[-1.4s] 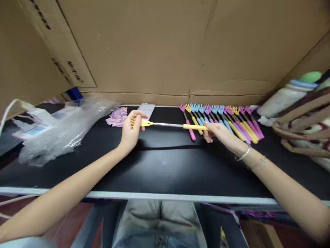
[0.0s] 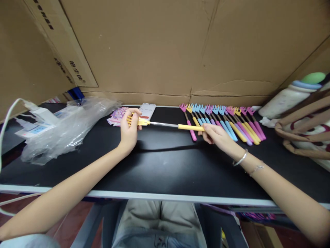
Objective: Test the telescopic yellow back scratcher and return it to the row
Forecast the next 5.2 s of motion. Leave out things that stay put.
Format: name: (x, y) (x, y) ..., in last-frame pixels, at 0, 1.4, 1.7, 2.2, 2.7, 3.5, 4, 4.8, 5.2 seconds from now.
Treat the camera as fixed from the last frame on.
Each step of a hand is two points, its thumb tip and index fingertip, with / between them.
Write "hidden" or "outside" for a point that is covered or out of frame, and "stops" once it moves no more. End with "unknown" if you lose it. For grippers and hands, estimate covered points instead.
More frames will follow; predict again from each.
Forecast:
yellow telescopic back scratcher: (169, 125) (170, 127) (169, 126) (169, 121) (171, 125) (174, 129) (180, 128) (179, 131) (178, 132)
left hand: (139, 112)/(140, 115) (142, 115)/(144, 120) (142, 112)/(143, 117) (140, 111)/(141, 114) (143, 116)/(143, 120) (149, 120)/(150, 123) (158, 126)/(156, 127) (159, 129)/(156, 128) (159, 129)/(156, 129)
right hand: (202, 124)/(203, 136) (205, 122)/(211, 138) (202, 123)/(203, 138) (205, 124)/(205, 123) (209, 122)/(208, 134) (206, 123)/(209, 139) (203, 127)/(204, 129) (201, 130)/(205, 139) (200, 132)/(203, 142)

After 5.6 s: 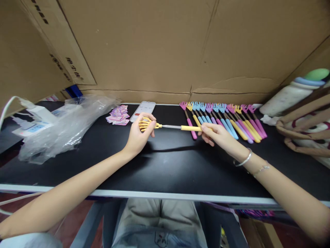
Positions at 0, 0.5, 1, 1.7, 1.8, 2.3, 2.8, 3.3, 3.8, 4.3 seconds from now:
left hand: (157, 121)/(154, 122) (151, 116)/(154, 121) (154, 120)/(154, 122) (156, 120)/(153, 121) (155, 120)/(154, 121) (153, 121)/(152, 123) (154, 120)/(152, 121) (157, 122)/(153, 121) (158, 125)/(156, 123) (161, 128)/(161, 125)
right hand: (200, 126)/(200, 136) (201, 124)/(204, 134) (201, 125)/(205, 134) (201, 129)/(203, 131) (200, 131)/(202, 133) (199, 133)/(198, 139) (198, 132)/(198, 139) (197, 135)/(197, 137) (198, 131)/(197, 133) (199, 129)/(198, 131)

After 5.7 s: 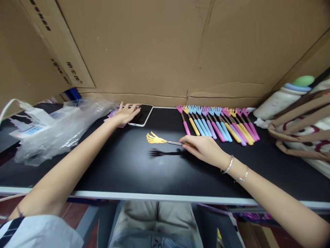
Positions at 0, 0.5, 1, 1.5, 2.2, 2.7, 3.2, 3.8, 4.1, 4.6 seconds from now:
yellow telescopic back scratcher: (179, 143) (180, 143) (179, 143) (179, 143) (178, 127) (182, 120) (186, 117) (184, 121) stops
left hand: (139, 109)/(142, 107) (149, 111)/(155, 103) (169, 145)/(171, 141) (167, 145)/(162, 143) (154, 127)/(147, 126) (119, 118)/(115, 122) (106, 114)/(106, 115) (110, 119)/(113, 117) (111, 120)/(114, 116) (113, 120)/(114, 119)
right hand: (184, 145)/(181, 144) (185, 144)/(182, 143) (184, 145)/(181, 142) (182, 146)/(180, 143) (199, 130)/(199, 129) (235, 127)/(237, 123) (256, 123)/(259, 122) (251, 127)/(249, 124) stops

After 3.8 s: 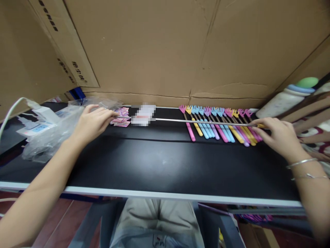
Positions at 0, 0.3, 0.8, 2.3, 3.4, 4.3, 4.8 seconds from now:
yellow telescopic back scratcher: (187, 121) (186, 122) (187, 122) (187, 121) (189, 135) (185, 137) (184, 136)
left hand: (114, 118)/(116, 117) (115, 119)/(117, 116) (117, 120)/(118, 118) (114, 117)/(118, 117) (153, 134)/(155, 135) (176, 136)/(171, 135) (168, 134)/(163, 134)
right hand: (253, 128)/(251, 125) (251, 129)/(251, 125) (251, 129)/(251, 126) (248, 128)/(245, 127) (209, 137)/(203, 137) (181, 139)/(183, 137) (186, 138)/(189, 136)

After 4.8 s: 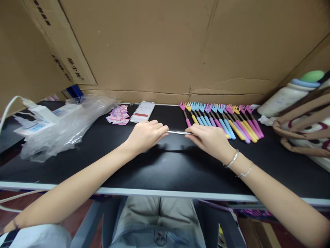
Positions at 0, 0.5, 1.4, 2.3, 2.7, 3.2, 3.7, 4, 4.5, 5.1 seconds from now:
yellow telescopic back scratcher: (184, 133) (183, 136) (183, 135) (182, 137) (183, 130) (187, 118) (187, 118) (186, 119) (186, 121) (184, 137)
left hand: (168, 132)/(162, 132) (172, 135)/(166, 136) (172, 135)/(167, 134) (172, 137)/(168, 135) (164, 128)/(158, 128) (114, 112)/(109, 113) (111, 113)/(107, 113) (114, 115)/(114, 115) (134, 118)/(129, 120) (173, 135)/(168, 139)
right hand: (186, 135)/(189, 134) (181, 137)/(184, 136) (183, 137)/(185, 136) (181, 138)/(181, 136) (190, 131)/(194, 132) (251, 124)/(254, 123) (255, 124)/(258, 123) (250, 125)/(252, 126) (228, 125)/(229, 126) (183, 137)/(186, 140)

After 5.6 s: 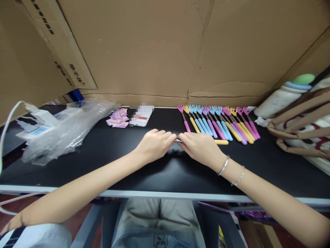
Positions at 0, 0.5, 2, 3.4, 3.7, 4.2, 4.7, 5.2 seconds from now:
yellow telescopic back scratcher: (184, 141) (188, 133) (188, 125) (183, 139) (186, 123) (187, 122) (190, 124) (189, 125)
left hand: (173, 140)/(169, 142) (159, 129)/(153, 130) (124, 121)/(123, 124) (170, 135)/(163, 139) (135, 118)/(130, 121) (112, 120)/(108, 121) (118, 124)/(119, 124) (120, 125)/(120, 123)
right hand: (178, 141)/(183, 143) (197, 135)/(203, 135) (236, 130)/(236, 130) (178, 140)/(184, 139) (218, 129)/(224, 130) (251, 128)/(253, 128) stops

